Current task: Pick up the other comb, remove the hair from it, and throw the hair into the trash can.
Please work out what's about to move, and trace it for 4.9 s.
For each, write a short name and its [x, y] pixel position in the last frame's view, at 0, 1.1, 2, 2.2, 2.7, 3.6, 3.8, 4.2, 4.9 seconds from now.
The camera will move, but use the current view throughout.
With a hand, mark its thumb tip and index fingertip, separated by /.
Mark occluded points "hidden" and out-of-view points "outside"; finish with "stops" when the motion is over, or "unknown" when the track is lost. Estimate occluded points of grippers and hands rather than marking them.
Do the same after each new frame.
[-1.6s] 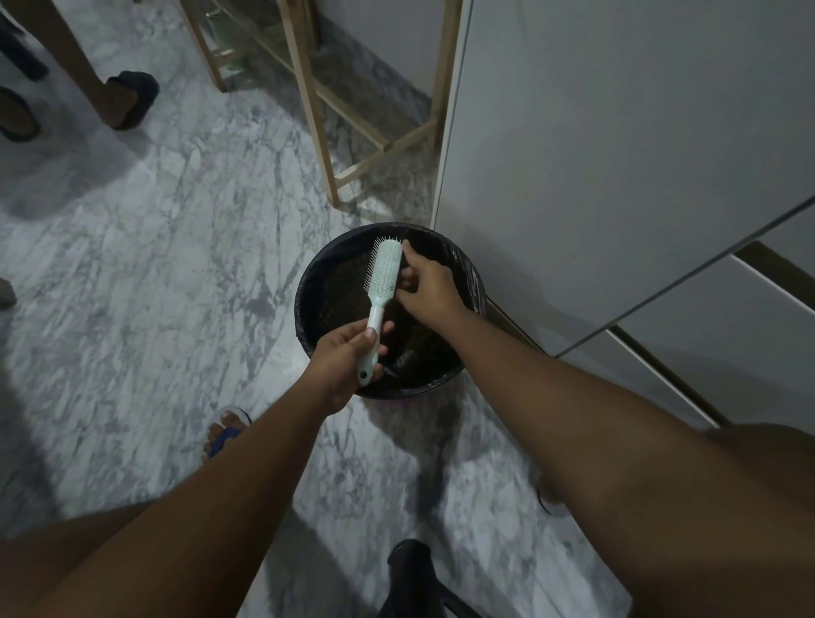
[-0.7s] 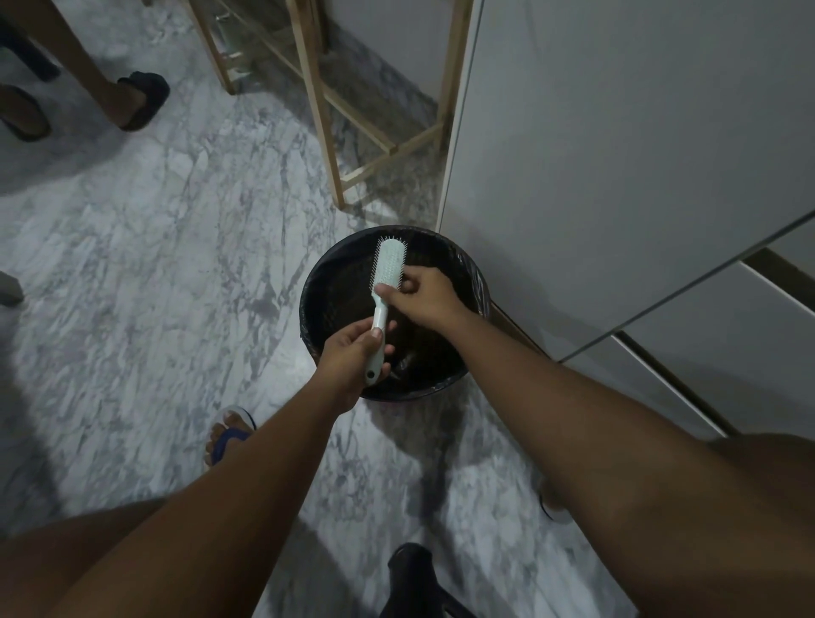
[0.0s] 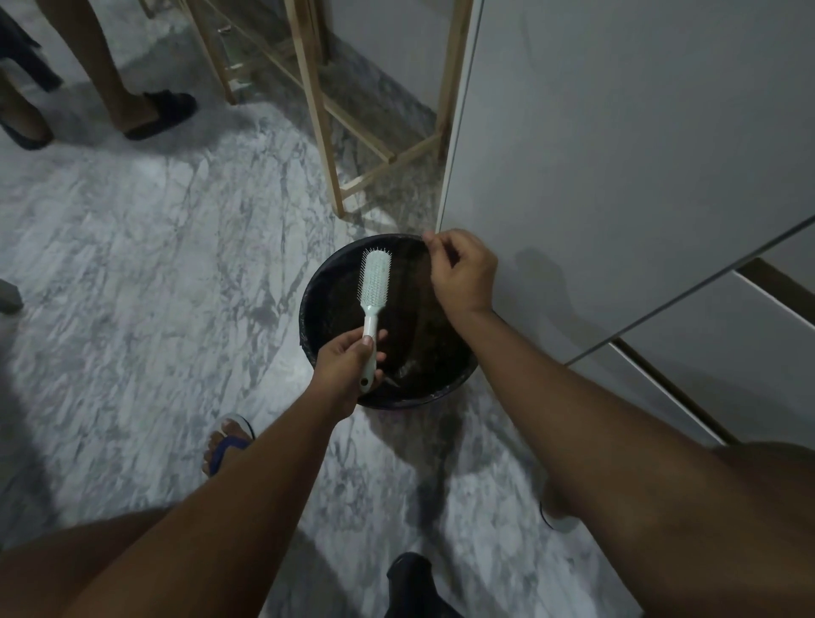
mint green hairbrush: [372, 315] [366, 318] [347, 331] [360, 324] [383, 315] [376, 314] [370, 317] [382, 318] [370, 318]
left hand: [369, 338]/[379, 330] [363, 344]/[371, 334] [348, 353]/[354, 347] [358, 350]/[364, 340] [375, 345]/[385, 335] [374, 338]/[382, 331] [370, 342]/[379, 335] stops
right hand: [434, 231]/[440, 258] [431, 234]/[416, 245] [432, 219]/[421, 255] [403, 269]/[404, 273] [411, 248]/[409, 251] [389, 286]/[393, 292] [426, 252]/[419, 266] [383, 266]/[398, 254] [429, 265]/[420, 269]

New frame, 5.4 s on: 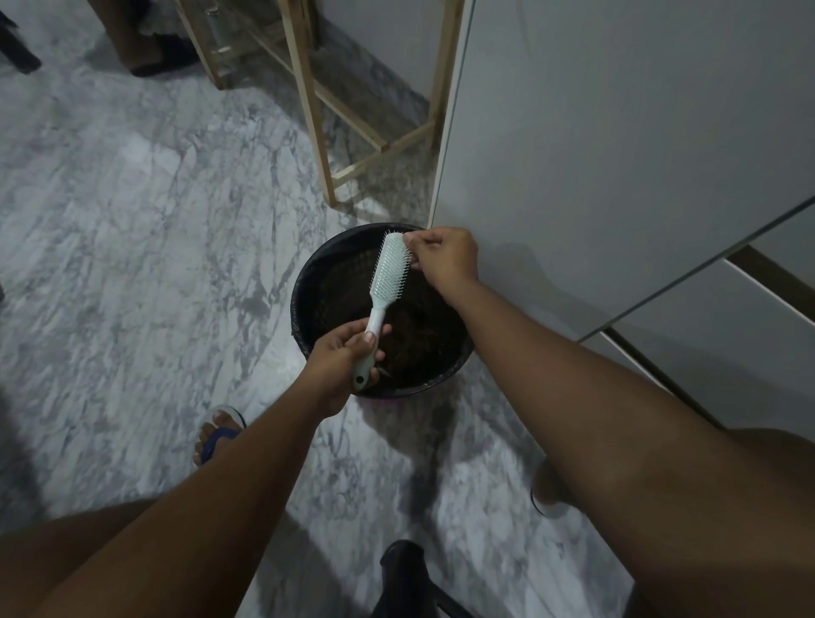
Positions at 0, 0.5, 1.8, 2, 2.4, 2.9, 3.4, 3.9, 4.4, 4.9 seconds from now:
mint green hairbrush: [379, 306] [366, 300] [383, 304] [385, 305] [370, 304] [363, 299] [369, 302] [385, 307] [381, 307] [369, 306]
right hand: [406, 237]/[409, 241] [407, 277]/[411, 270] [355, 276]/[398, 228] [372, 253]/[396, 238] [427, 230]/[419, 238] [422, 256]/[416, 256] [427, 257]/[416, 258] [387, 237]/[399, 243] [395, 238]/[401, 241] [403, 255]/[402, 264]

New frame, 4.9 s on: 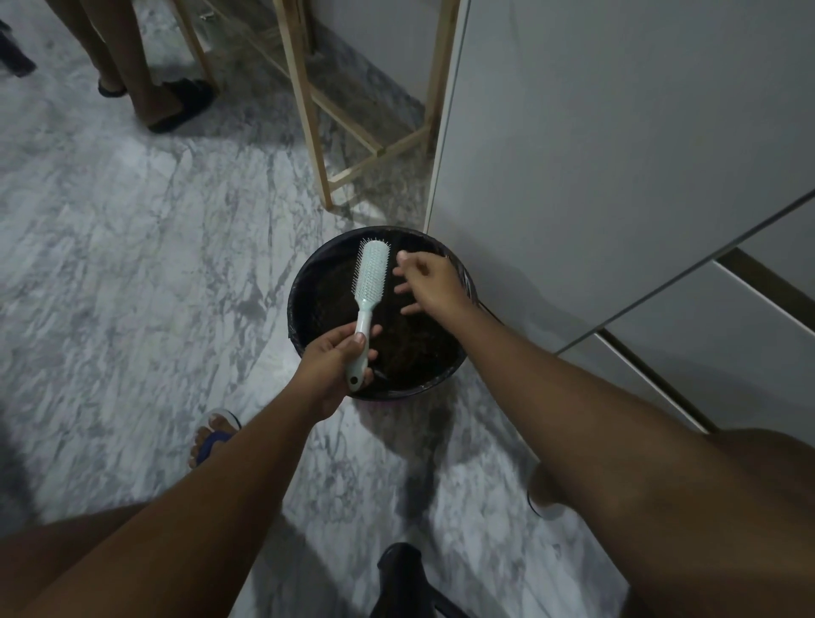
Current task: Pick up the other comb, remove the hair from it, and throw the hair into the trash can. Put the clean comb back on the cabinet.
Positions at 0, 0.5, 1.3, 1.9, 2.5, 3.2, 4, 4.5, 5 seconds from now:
mint green hairbrush: [365, 308] [369, 300] [380, 310] [375, 309] [360, 305] [360, 304] [349, 318] outside outside
left hand: [363, 337]/[372, 327] [367, 329]/[377, 318] [374, 336]/[383, 326] [373, 334]/[382, 326] [359, 329]/[369, 322] [358, 330]/[368, 323] [349, 337]/[359, 334] outside outside
right hand: [399, 257]/[398, 266] [381, 281]/[387, 278] [417, 244]/[412, 250] [408, 258]/[409, 258] [372, 282]/[378, 269] [420, 293]/[414, 269] [390, 294]/[412, 262] outside outside

